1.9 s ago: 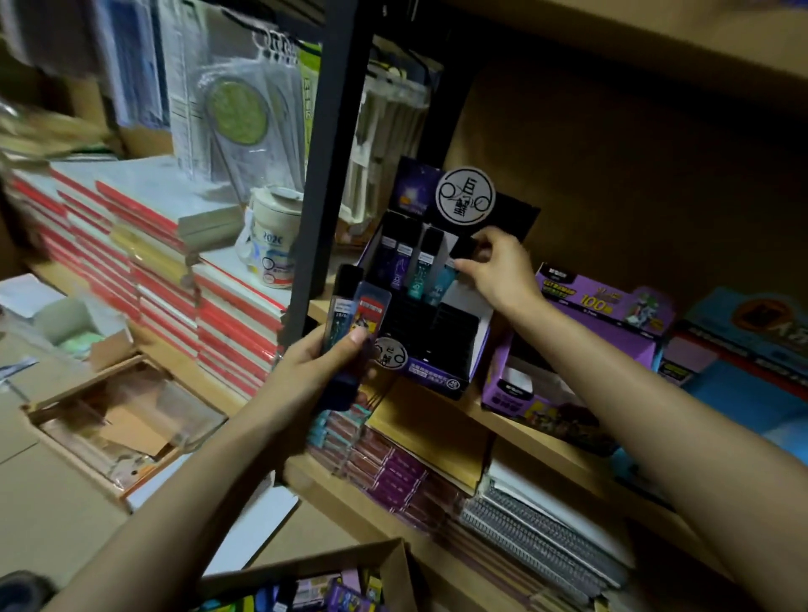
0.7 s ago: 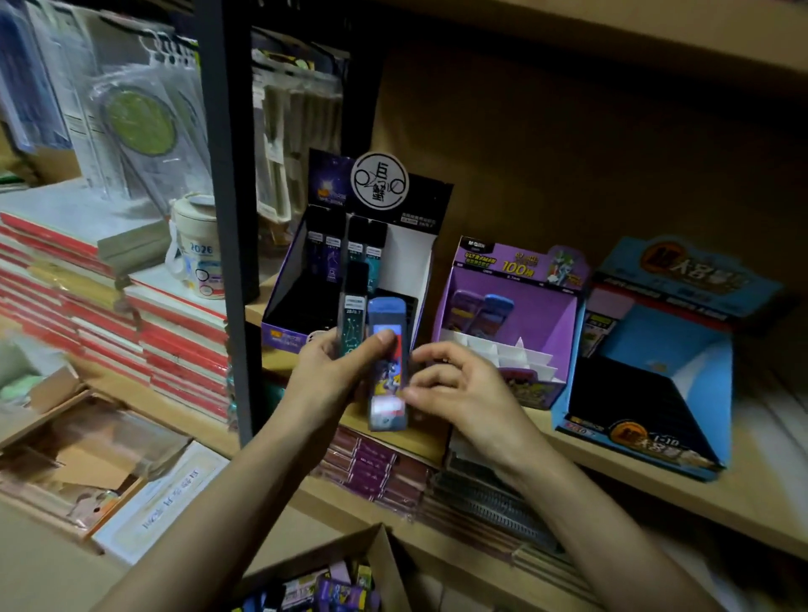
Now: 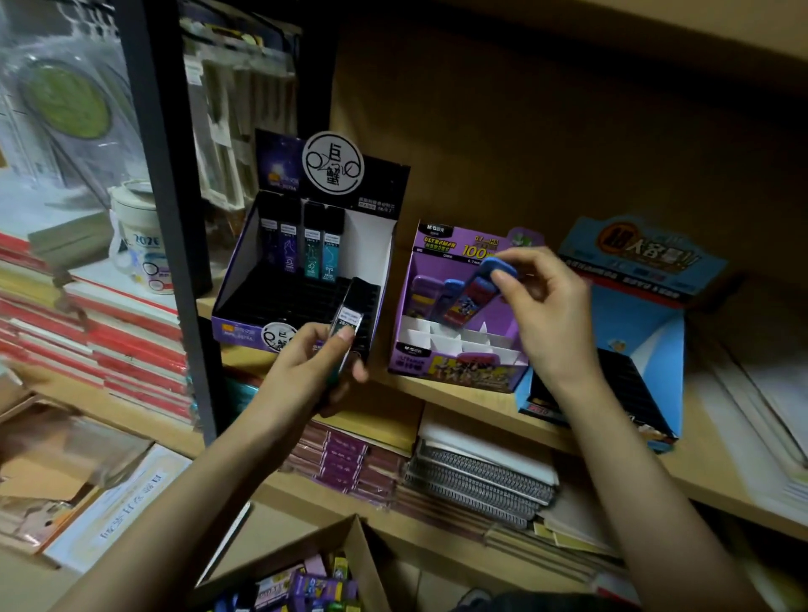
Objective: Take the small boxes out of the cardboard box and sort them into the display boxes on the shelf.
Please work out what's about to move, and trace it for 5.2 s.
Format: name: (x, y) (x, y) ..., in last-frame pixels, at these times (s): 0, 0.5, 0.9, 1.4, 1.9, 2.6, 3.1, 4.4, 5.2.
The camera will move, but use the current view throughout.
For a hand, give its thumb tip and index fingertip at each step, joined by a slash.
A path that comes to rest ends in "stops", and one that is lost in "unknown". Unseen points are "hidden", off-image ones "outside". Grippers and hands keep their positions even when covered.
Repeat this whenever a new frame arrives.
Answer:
blue cartoon lead case: (476, 293) (460, 291) (450, 305) stops
slim teal lead case with black cap: (347, 328) (352, 335) (356, 324) (374, 247) (356, 255) stops
left hand: (350, 329)/(350, 343) (354, 334)/(361, 349) (356, 327)/(364, 338) (313, 328)/(299, 283) (290, 343)/(281, 300) (253, 335)/(257, 313) outside outside outside
right hand: (494, 271)/(489, 256) (484, 269)/(479, 252) (460, 275)/(465, 252) (381, 189)/(382, 169) (337, 223)/(338, 211) (344, 236)/(339, 202) (328, 587)/(328, 575) outside outside

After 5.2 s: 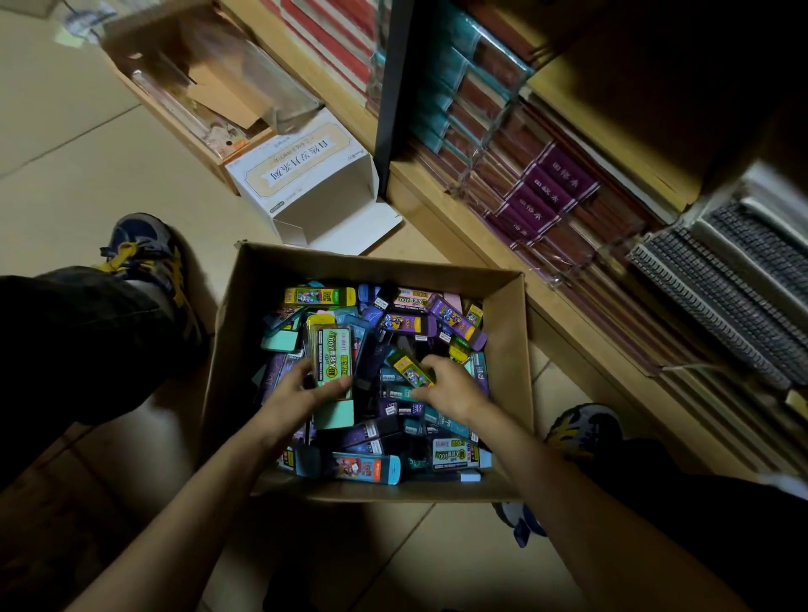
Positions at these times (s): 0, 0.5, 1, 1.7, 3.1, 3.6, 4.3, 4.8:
yellow cartoon lead case: (412, 371) (422, 359) (496, 345) hidden hidden outside stops
turquoise cartoon lead case: hidden (402, 327) (435, 313) outside outside outside outside hidden
wide mint-capped lead case: (332, 375) (360, 337) (420, 274) hidden hidden hidden hidden hidden
turquoise cartoon lead case: hidden (372, 295) (441, 224) outside hidden hidden hidden hidden
yellow cartoon lead case: (321, 328) (338, 288) (391, 229) hidden hidden hidden hidden hidden
slim pink-purple lead case with black cap: hidden hidden hidden (545, 90) outside outside outside outside
left hand: (349, 380)/(340, 364) (377, 337)/(375, 321) (450, 298)/(441, 277) outside unknown
right hand: (409, 389)/(415, 370) (398, 364)/(406, 332) (446, 338)/(444, 302) outside unknown

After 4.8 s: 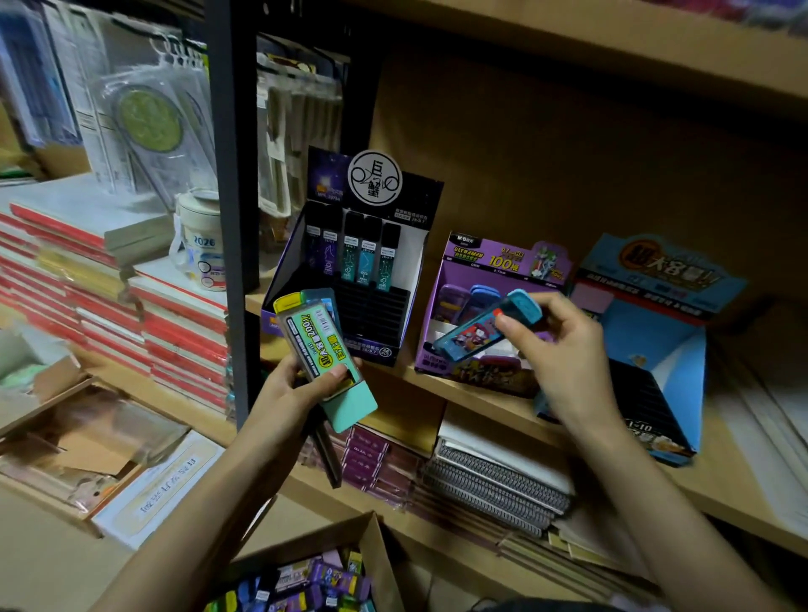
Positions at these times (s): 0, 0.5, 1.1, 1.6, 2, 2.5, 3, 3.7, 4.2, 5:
turquoise cartoon lead case: (486, 328) (552, 294) (535, 330) (543, 331) stops
wide mint-capped lead case: (330, 365) (330, 359) (348, 367) (320, 365) (351, 354) (520, 381) (645, 332) (630, 330) (625, 337) (642, 363)
turquoise cartoon lead case: (321, 303) (322, 297) (338, 306) (314, 303) (297, 333) (421, 381) (441, 395) (428, 406) (430, 408) (404, 376)
yellow cartoon lead case: (289, 308) (291, 300) (307, 309) (279, 309) (260, 323) (411, 364) (441, 385) (428, 391) (430, 394) (330, 356)
slim pink-purple lead case with black cap: (326, 452) (326, 447) (333, 456) (321, 459) (304, 453) (404, 492) (420, 506) (405, 506) (405, 509) (338, 475)
left hand: (344, 368)/(343, 348) (344, 366)/(341, 343) (357, 378)/(349, 351) (343, 372)/(335, 349) (309, 338)/(322, 341) (438, 403)/(444, 380) (456, 419)/(460, 399) (441, 429)/(445, 407) (441, 432)/(444, 407) (370, 377)/(359, 369)
right hand: (496, 316)/(503, 304) (549, 279)/(546, 263) (535, 337)/(533, 322) (322, 372)/(345, 356) (379, 377)/(379, 357) (543, 366)/(552, 344) (646, 304)/(647, 281) (636, 311)/(643, 289) (639, 309)/(639, 292) (431, 368)/(437, 370)

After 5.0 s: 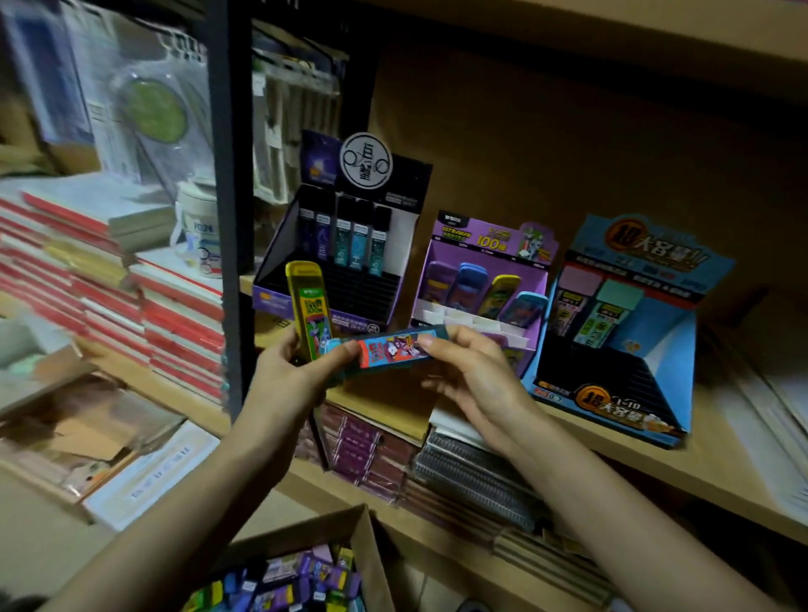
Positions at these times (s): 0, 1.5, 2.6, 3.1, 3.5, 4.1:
turquoise cartoon lead case: (389, 348) (525, 301) (522, 309) stops
yellow cartoon lead case: (311, 315) (361, 354) (522, 279) (495, 297) stops
slim pink-purple lead case with black cap: (318, 439) (328, 471) (349, 462) (381, 415) (353, 377) (381, 302)
left hand: (353, 343)/(343, 337) (366, 358)/(383, 361) (384, 383)/(386, 371) (371, 364)/(373, 346) (353, 339)/(354, 324) (318, 290)/(316, 262)
right hand: (415, 339)/(420, 340) (535, 295)/(545, 285) (546, 259)/(548, 246) (508, 284)/(508, 270) (389, 336)/(385, 320) (373, 274)/(383, 257)

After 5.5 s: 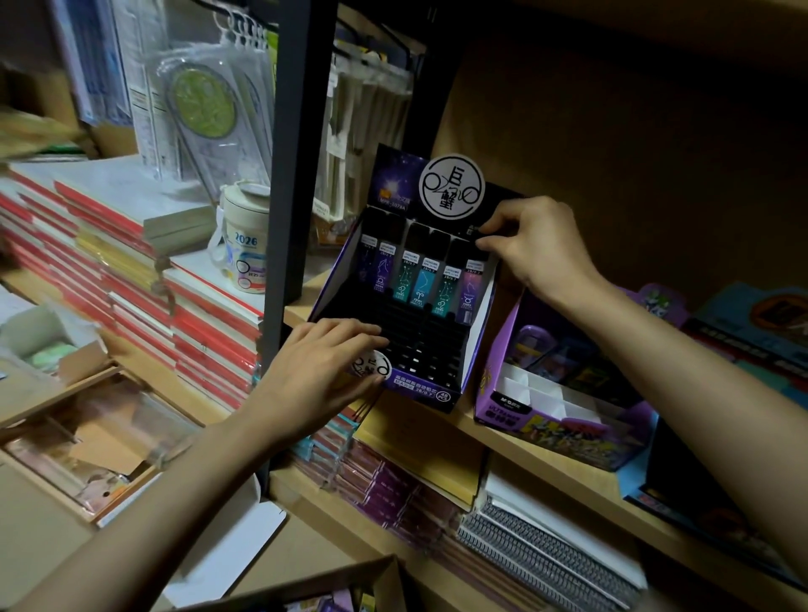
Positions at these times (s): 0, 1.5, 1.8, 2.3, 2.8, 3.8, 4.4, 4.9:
left hand: (379, 379)/(386, 341) outside outside outside outside outside outside outside
right hand: (477, 236)/(479, 229) outside/(377, 606) outside outside/(352, 603) outside outside outside outside

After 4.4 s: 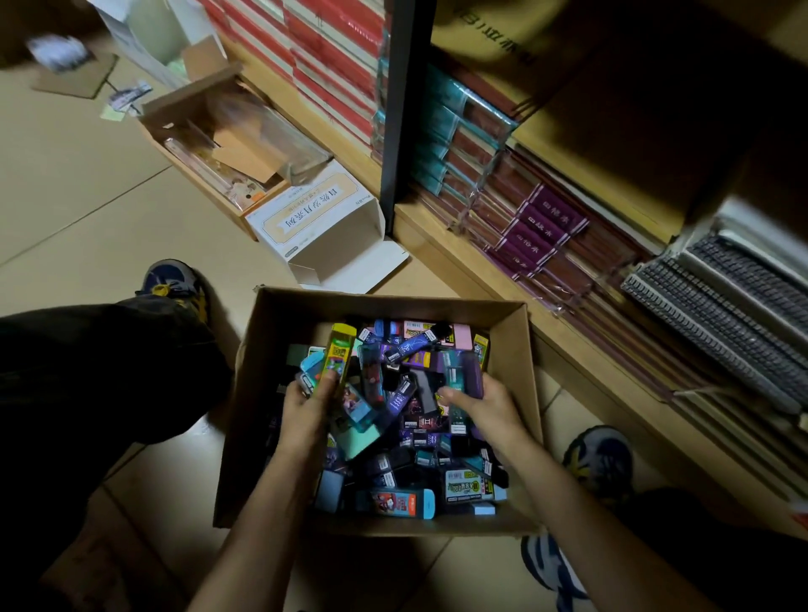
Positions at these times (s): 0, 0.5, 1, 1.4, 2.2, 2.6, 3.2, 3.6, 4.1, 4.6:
purple cartoon lead case: (472, 379) (488, 381) (515, 405) (655, 280) hidden hidden hidden outside hidden hidden
bunch of yellow, turquoise and mint lead cases: (338, 385) (424, 423) (439, 425) (430, 272) outside outside outside outside outside outside
slim teal lead case with black cap: (454, 389) (459, 384) (471, 388) (479, 220) outside outside outside outside outside outside
left hand: (336, 373)/(332, 372) (435, 434)/(428, 390) (496, 422)/(474, 385) (511, 243)/(474, 230) outside outside outside outside outside outside
right hand: (440, 392)/(444, 379) (443, 362)/(448, 359) (472, 355)/(460, 358) (650, 213)/(587, 225) outside unknown

